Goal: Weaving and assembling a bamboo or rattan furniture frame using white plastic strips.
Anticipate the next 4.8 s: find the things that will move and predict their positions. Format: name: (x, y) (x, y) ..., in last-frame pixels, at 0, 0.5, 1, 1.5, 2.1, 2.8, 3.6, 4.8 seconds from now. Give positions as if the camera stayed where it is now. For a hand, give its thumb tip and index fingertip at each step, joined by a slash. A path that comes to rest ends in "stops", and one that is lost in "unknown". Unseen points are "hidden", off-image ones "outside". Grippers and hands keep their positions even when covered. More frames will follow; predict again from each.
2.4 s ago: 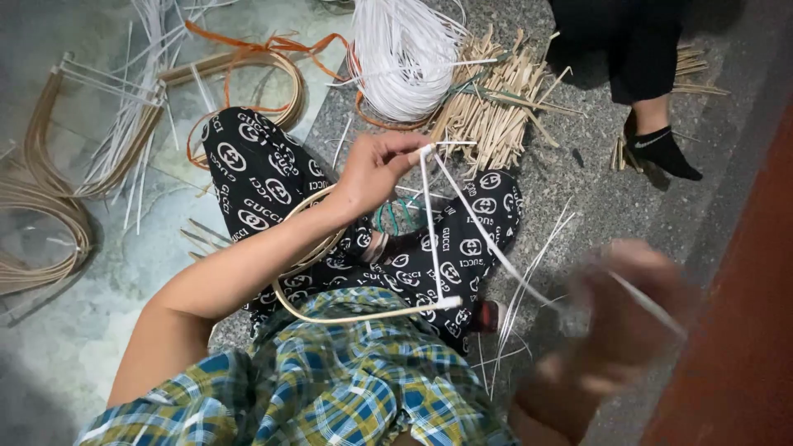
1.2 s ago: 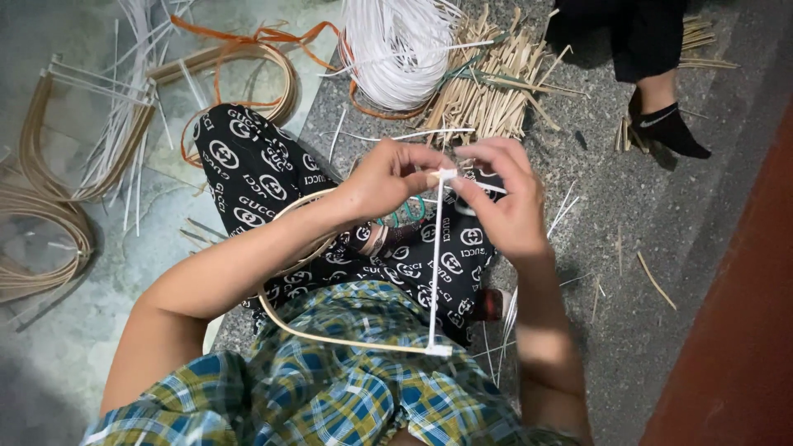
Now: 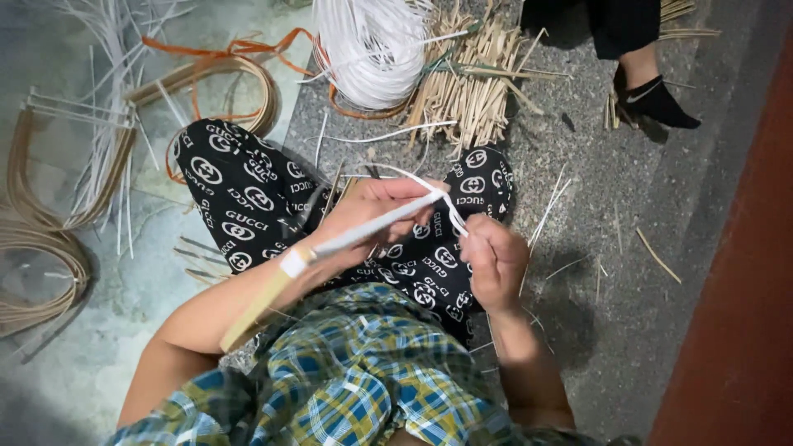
U-shaped bamboo frame with white-wrapped crossbar: (295, 263) (350, 422) (325, 427) (399, 342) (322, 89) outside outside (132, 110)
teal-handled scissors: (395, 198) (395, 198) (395, 198) (395, 198) (395, 198) (398, 208) (358, 213) (380, 203)
white plastic binding strip: (455, 217) (471, 264) (439, 226) (427, 127) (359, 188) (328, 108) hidden hidden
left hand: (419, 202)/(443, 189) (430, 247)/(449, 244) (449, 277)/(470, 269) (390, 195)/(404, 183) (276, 28)/(268, 46) (299, 105)/(290, 71) (318, 171)/(322, 151) (186, 137)/(166, 119)
right hand: (476, 239)/(465, 252) (455, 210)/(440, 197) (401, 136)/(412, 134) (455, 40)/(461, 26) (398, 224)/(401, 218) (408, 226)/(413, 197) (355, 228)/(349, 219) (391, 209)/(405, 204)

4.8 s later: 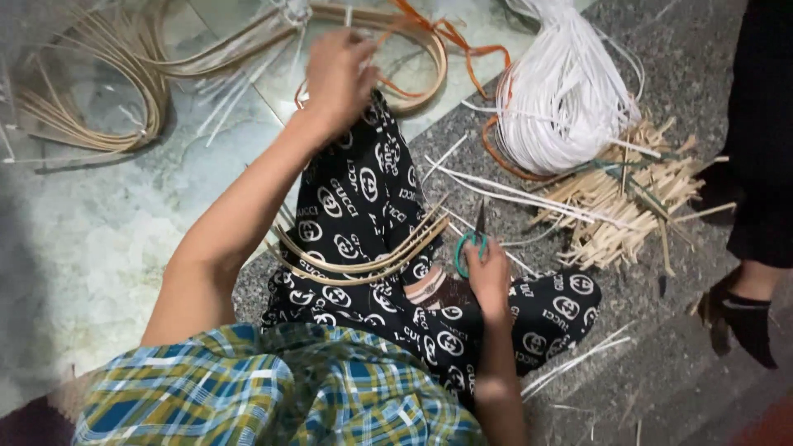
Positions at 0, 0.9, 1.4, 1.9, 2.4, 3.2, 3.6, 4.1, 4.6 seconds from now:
teal-handled scissors: (475, 242) (476, 236) (509, 252) stops
long curved bamboo strip: (353, 275) (353, 239) (347, 205) (362, 201) (445, 185) (432, 184) (441, 194) (463, 212) (449, 188)
short bamboo stick: hidden hidden hidden hidden (628, 257) (580, 227) (575, 218) (599, 231) (576, 190)
left hand: (372, 72)/(373, 47) (418, 233)/(440, 213) (421, 199)/(418, 196) (417, 229)/(456, 211) (503, 282)/(548, 279) (548, 279)/(579, 257) (529, 278)/(572, 268) (540, 291)/(574, 280) (567, 295)/(608, 271)
right hand: (471, 247)/(482, 250) (480, 235)/(484, 227) (514, 253)/(515, 243) (586, 259)/(603, 262) (616, 265)/(635, 264) (598, 292)/(640, 278) (584, 293)/(616, 273) (573, 299)/(617, 296) (583, 308)/(603, 314)

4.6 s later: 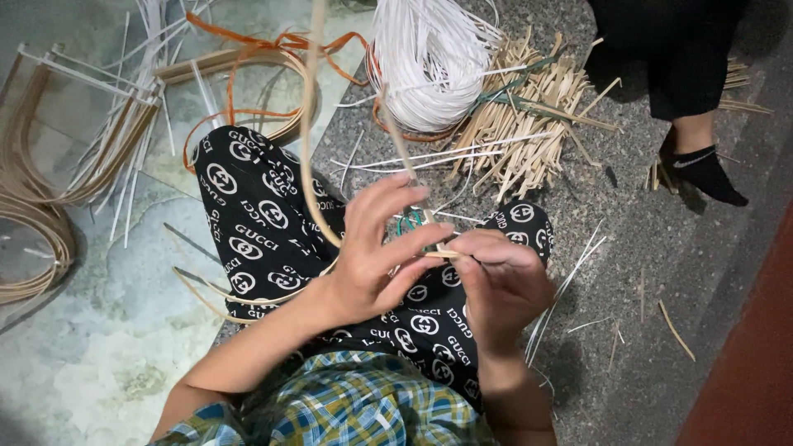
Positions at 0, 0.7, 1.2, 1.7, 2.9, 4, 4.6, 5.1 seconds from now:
long curved bamboo strip: (310, 198) (242, 212) (228, 207) (184, 198) (204, 185) (247, 163) (260, 153) (313, 151)
short bamboo stick: (400, 149) (350, 259) (343, 246) (307, 237) hidden hidden hidden hidden
bunch of white plastic offcuts: (440, 156) (440, 156) (440, 156) (440, 156) (431, 189) (477, 212) (546, 193) (569, 338)
left hand: (430, 248)/(441, 213) (388, 271)/(403, 255) (380, 259)/(393, 250) (343, 245)/(351, 233) (336, 227)/(340, 213) (361, 224)/(365, 207) (363, 217)/(365, 203) (400, 223)/(406, 210)
right hand: (462, 250)/(478, 246) (427, 264)/(434, 249) (407, 204)/(393, 196) (421, 114)/(427, 106) (357, 206)/(358, 201) (465, 221)/(459, 203) (549, 244)/(542, 231) (568, 361)/(575, 360)

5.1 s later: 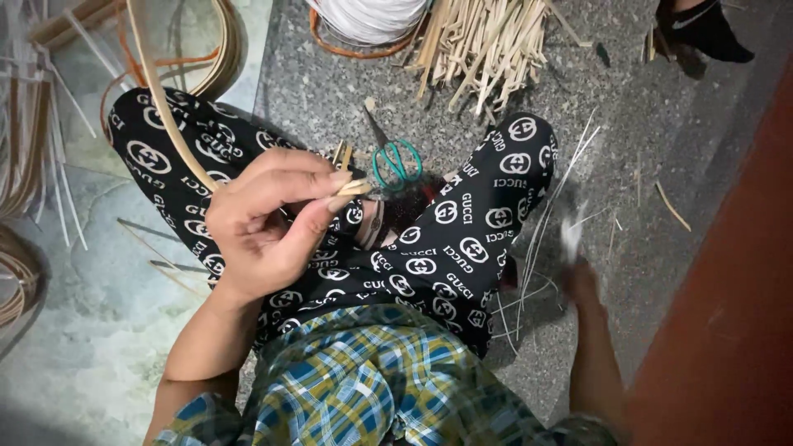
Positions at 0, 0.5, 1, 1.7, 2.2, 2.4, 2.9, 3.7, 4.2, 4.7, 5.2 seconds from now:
long curved bamboo strip: (171, 130) (191, 138) (150, 138) (213, 130) (274, 148) (278, 153) (244, 163) (173, 167) (116, 177) (104, 155) (238, 145)
bunch of white plastic offcuts: (570, 242) (502, 325) stops
long white plastic strip: hidden hidden hidden hidden hidden hidden hidden hidden outside (712, 127) (399, 164)
left hand: (330, 196)/(332, 180) (350, 215)/(356, 193) (321, 205)/(323, 185) (351, 208)/(354, 192) (375, 210)/(380, 196) (380, 210)/(383, 194) (379, 208)/(384, 186) (302, 206)/(302, 184) (280, 217)/(282, 197) (295, 193)/(300, 171) (350, 202)/(365, 178)
right hand: (569, 263)/(576, 261) (447, 152)/(448, 144) (433, 183)/(438, 185) (486, 164)/(481, 161) (465, 111)/(472, 94) (443, 120)/(449, 109) (453, 122)/(456, 115) (459, 83)/(462, 66) outside outside (431, 195)/(421, 180)

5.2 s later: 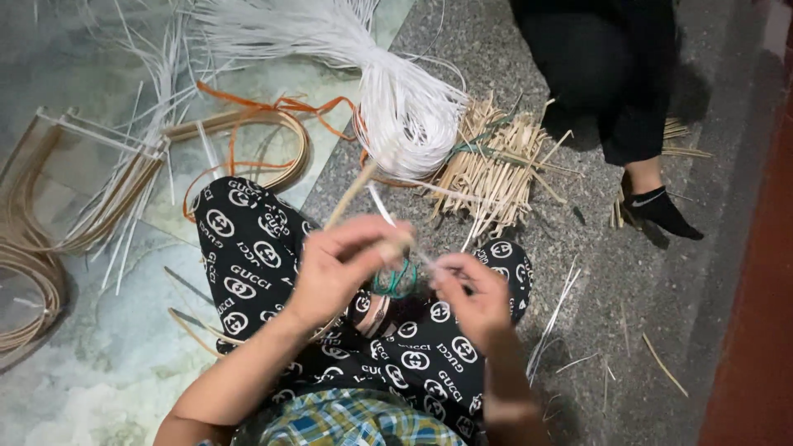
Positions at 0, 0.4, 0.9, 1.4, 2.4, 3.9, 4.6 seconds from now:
long curved bamboo strip: (337, 213) (285, 225) (329, 238) (295, 241) (251, 252) (244, 257) (232, 258)
long white plastic strip: (421, 256) (502, 307) (420, 295) (425, 305) (426, 274) (401, 280) (411, 288)
left hand: (395, 260)/(408, 246) (370, 227)/(377, 212) (398, 280)/(414, 264) (421, 308)/(437, 301) (374, 280)/(385, 265) stops
right hand: (443, 282)/(436, 270) (567, 386)/(563, 386) (439, 311)/(433, 301) (509, 352)/(510, 349) (450, 275)/(449, 271) (388, 282)/(388, 271) (396, 282)/(397, 273)

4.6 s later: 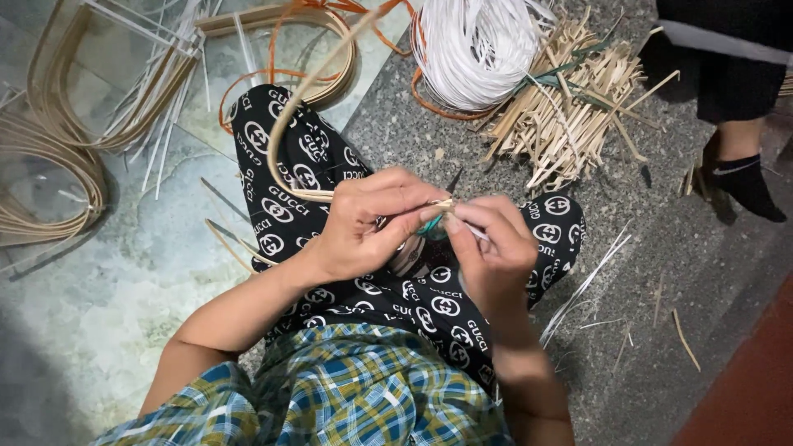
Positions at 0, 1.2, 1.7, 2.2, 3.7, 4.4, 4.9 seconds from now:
long curved bamboo strip: (273, 167) (262, 173) (279, 160) (279, 160) (281, 181) (369, 161) (380, 101)
long white plastic strip: (473, 230) (448, 210) (439, 250) (469, 300) (443, 254) (510, 265) (573, 204)
left hand: (426, 215)/(443, 199) (418, 230)/(431, 222) (438, 235)/(452, 223) (432, 237)/(447, 222) (449, 270)/(463, 250) (415, 276)/(455, 258) (357, 189)/(391, 182)
right hand: (455, 220)/(457, 210) (457, 197)/(456, 206) (434, 270)/(441, 273) (443, 262)/(436, 241) (394, 239)/(396, 206) (520, 291)/(530, 280) (653, 252)/(639, 237)

